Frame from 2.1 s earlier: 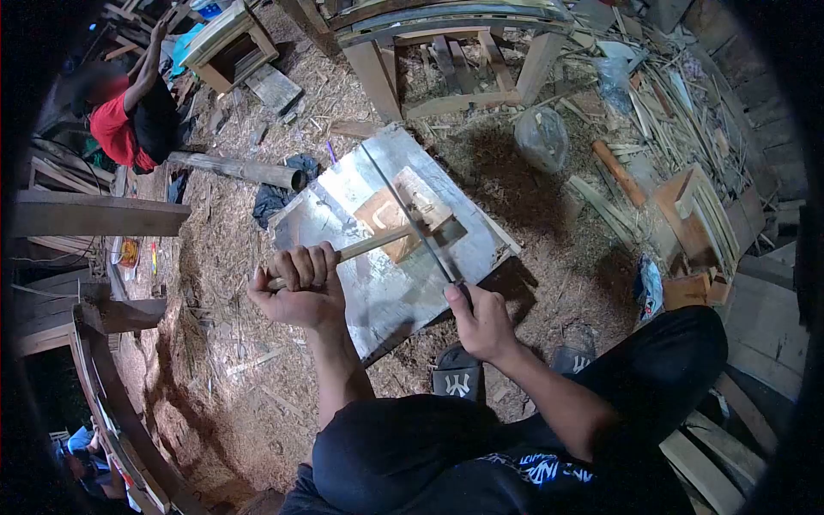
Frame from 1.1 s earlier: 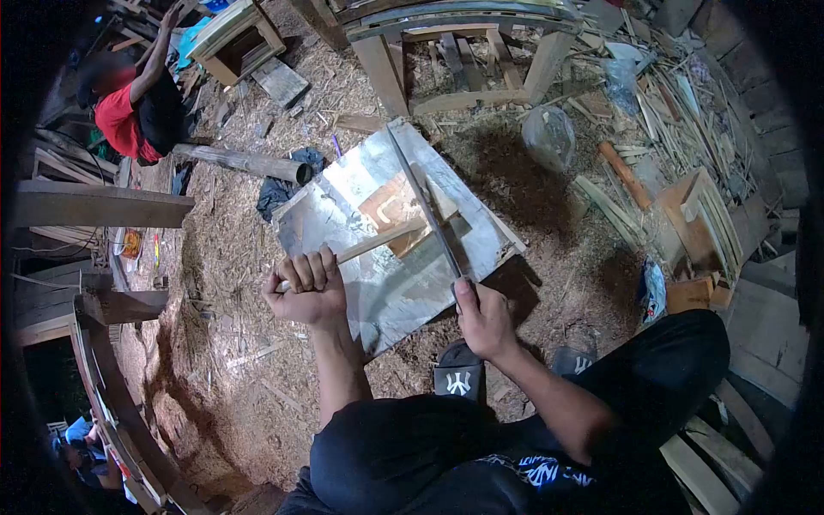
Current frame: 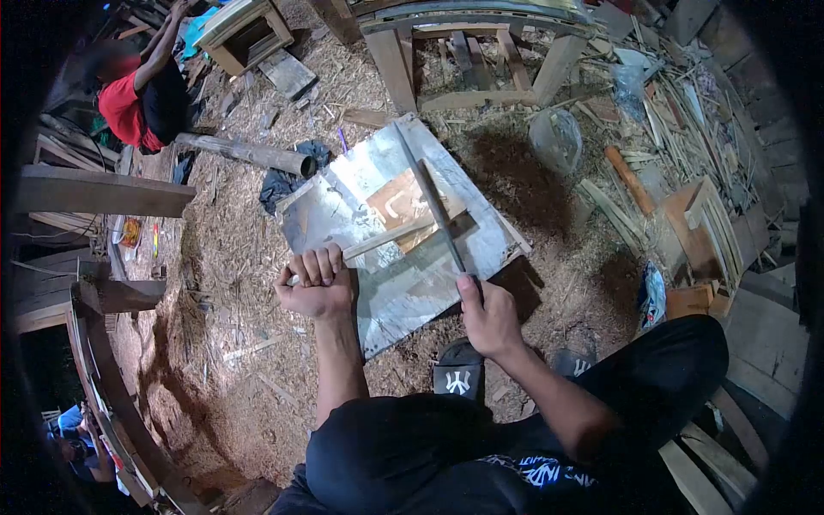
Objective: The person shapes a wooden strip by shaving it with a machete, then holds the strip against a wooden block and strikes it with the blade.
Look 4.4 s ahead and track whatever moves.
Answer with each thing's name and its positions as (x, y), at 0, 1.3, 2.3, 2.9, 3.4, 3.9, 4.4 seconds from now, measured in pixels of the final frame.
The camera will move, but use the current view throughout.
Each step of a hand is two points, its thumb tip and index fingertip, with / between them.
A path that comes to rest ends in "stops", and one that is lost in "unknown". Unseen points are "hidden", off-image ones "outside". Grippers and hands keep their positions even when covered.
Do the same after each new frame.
machete with black handle: (438, 216) (436, 212) (433, 208) (434, 211) (432, 216) (433, 212) (440, 195)
left hand: (283, 265)/(303, 283) (283, 262)/(303, 281) (281, 276)/(306, 292) (331, 279)/(334, 264) (330, 287)/(335, 268) stops

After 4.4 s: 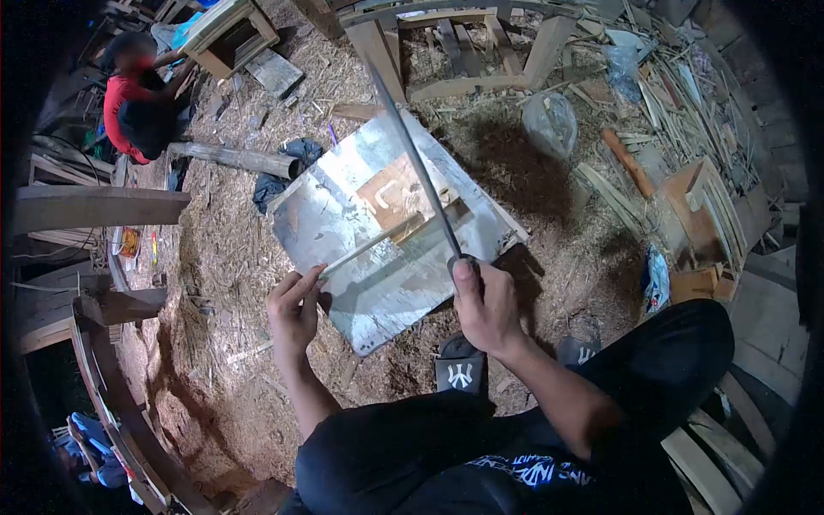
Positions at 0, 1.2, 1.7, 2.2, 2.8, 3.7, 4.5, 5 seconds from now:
machete with black handle: (427, 185) (420, 185) (411, 219) (423, 205) (459, 188) (417, 226) (372, 261) (359, 257)
thin wooden strip: (366, 246) (360, 247) (345, 253) (342, 239) (318, 241) (286, 295) (299, 302) (293, 303)
left hand: (319, 283)/(324, 262) (317, 281)/(323, 268) (284, 288)/(292, 270) (244, 260)/(310, 266) (224, 248)/(279, 265) (201, 394)/(260, 335) (211, 367)/(272, 344) (207, 360)/(263, 341)
right hand: (455, 260)/(459, 285) (451, 253)/(457, 281) (447, 270)/(460, 300) (457, 265)/(459, 293) (486, 224)/(499, 266) (449, 264)/(471, 284) (415, 310)/(437, 326) (401, 308)/(424, 318)

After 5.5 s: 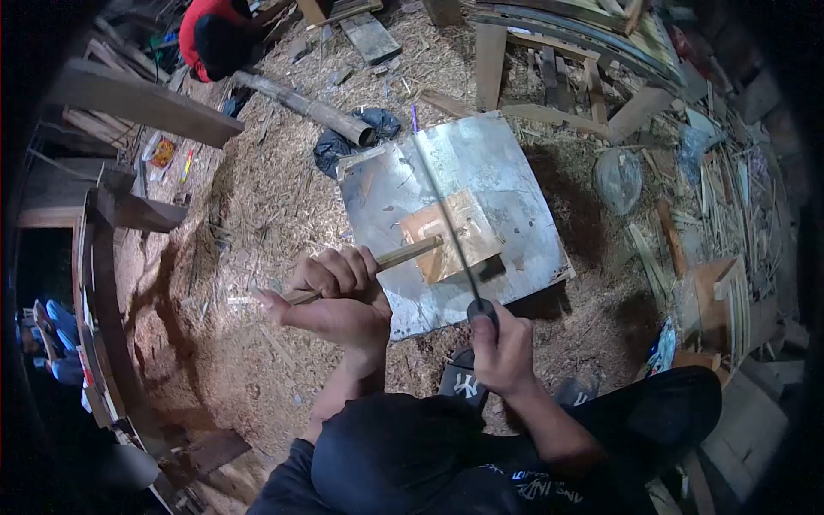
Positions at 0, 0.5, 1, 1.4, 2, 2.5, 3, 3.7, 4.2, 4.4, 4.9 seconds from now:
machete with black handle: (456, 243) (461, 217) (462, 218) (452, 230) (507, 235) (437, 241) (445, 237) (442, 245) (445, 244) (500, 220) (441, 247)
thin wooden strip: (371, 267) (350, 276) (357, 272) (362, 269) (362, 268) (359, 268) (368, 268) stops
left hand: (248, 298)/(325, 294) (257, 309)/(339, 298) (271, 289)/(332, 313) (269, 288)/(328, 308) (264, 290)/(321, 306) (265, 288)/(322, 305) (266, 282)/(322, 298) (272, 269)/(332, 291) stops
right hand: (475, 310)/(476, 322) (480, 306)/(480, 328) (484, 304)/(481, 327) (473, 304)/(477, 322) (486, 335)/(473, 341) (460, 310)/(470, 324) (466, 311)/(472, 322) (465, 317)/(474, 330) (470, 321)/(472, 330) (488, 347)/(480, 347) (477, 329)/(476, 336)

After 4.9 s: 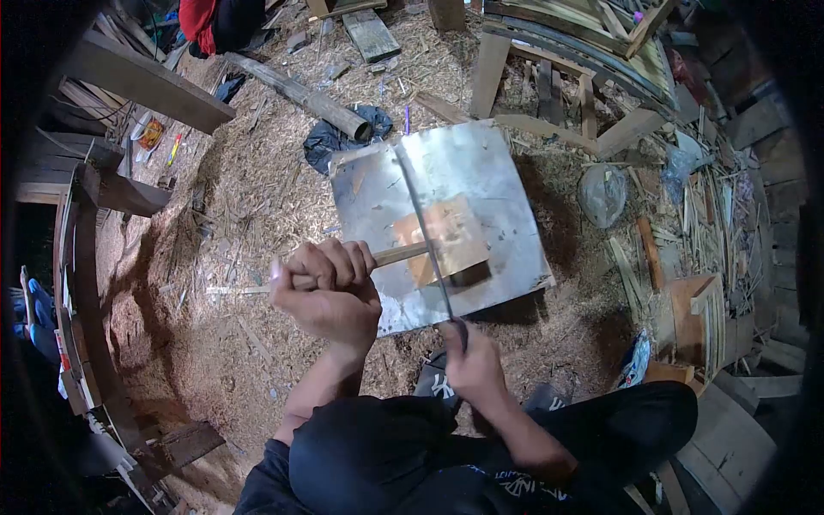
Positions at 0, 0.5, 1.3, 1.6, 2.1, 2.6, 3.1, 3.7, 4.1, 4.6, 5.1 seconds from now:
machete with black handle: (430, 248) (435, 249) (460, 246) (434, 249) (433, 243) (424, 236) (442, 251) (440, 239) (440, 237) (446, 237) (469, 234)
left hand: (263, 263)/(320, 286) (266, 260)/(319, 282) (268, 266)/(318, 286) (270, 263)/(311, 285) (263, 263)/(311, 281) (265, 266)/(313, 287) (265, 263)/(317, 282) (261, 265)/(344, 286) (263, 289)/(347, 292) (258, 281)/(333, 288) (257, 281)/(331, 287)
right hand: (461, 330)/(459, 338) (458, 320)/(460, 335) (471, 332)/(465, 341) (458, 324)/(460, 338) (460, 330)/(459, 337) (456, 352)/(460, 346) (461, 324)/(458, 334) (458, 307)/(453, 332) (453, 304)/(456, 328) (462, 304)/(459, 333) (472, 317)/(460, 336)

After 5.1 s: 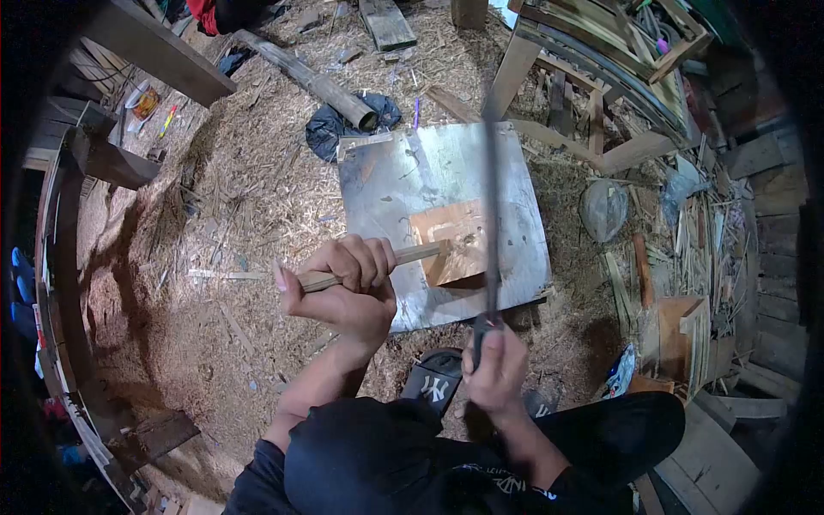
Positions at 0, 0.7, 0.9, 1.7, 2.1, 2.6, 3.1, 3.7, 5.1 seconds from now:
machete with black handle: (492, 238) (452, 252) (469, 256) (458, 261) (458, 261) (484, 276) (475, 266) (478, 251) (472, 250)
thin wooden strip: (379, 263) (382, 263) (374, 257) (381, 261) (382, 265) (406, 281) (392, 271) (389, 269) (401, 270)
left hand: (262, 272)/(346, 284) (267, 268)/(342, 286) (260, 251)/(325, 272) (262, 262)/(332, 281) (262, 268)/(334, 285) (300, 314)/(342, 316) (288, 290)/(332, 307) (333, 294)/(349, 270) (344, 295)/(364, 272)
right hand: (492, 325)/(472, 342) (461, 325)/(462, 341) (488, 317)/(463, 352) (477, 348)/(482, 307) (478, 348)/(477, 311) (499, 350)/(495, 315) (485, 337)/(485, 303) (489, 333)/(493, 296) (483, 325)/(486, 292)

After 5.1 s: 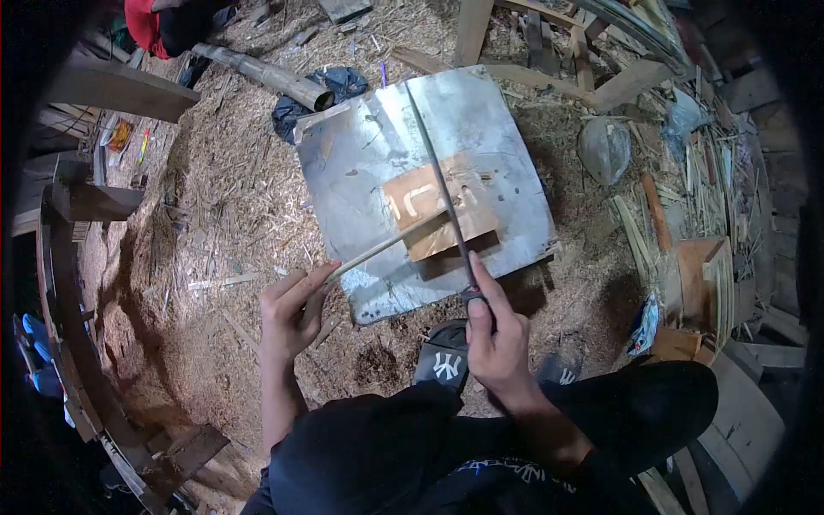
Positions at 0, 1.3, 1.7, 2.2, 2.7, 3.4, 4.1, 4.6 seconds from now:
machete with black handle: (451, 212) (451, 214) (449, 214) (454, 217) (492, 197) (457, 222) (467, 220) (469, 215)
thin wooden strip: (377, 248) (374, 246) (374, 245) (376, 245) (379, 243) (375, 242) (375, 241) (347, 226)
left hand: (320, 286)/(334, 257) (318, 284)/(331, 259) (319, 283)/(330, 259) (320, 283)/(333, 260) (322, 283)/(331, 260) (323, 281)/(324, 272) (329, 275)/(328, 261) (279, 247)/(270, 228)
right hand: (476, 300)/(476, 260) (478, 297)/(481, 252) (480, 301)/(479, 254) (475, 313)/(474, 271) (502, 324)/(506, 269) (477, 305)/(478, 261) (482, 301)/(482, 262) (495, 289)/(486, 269)

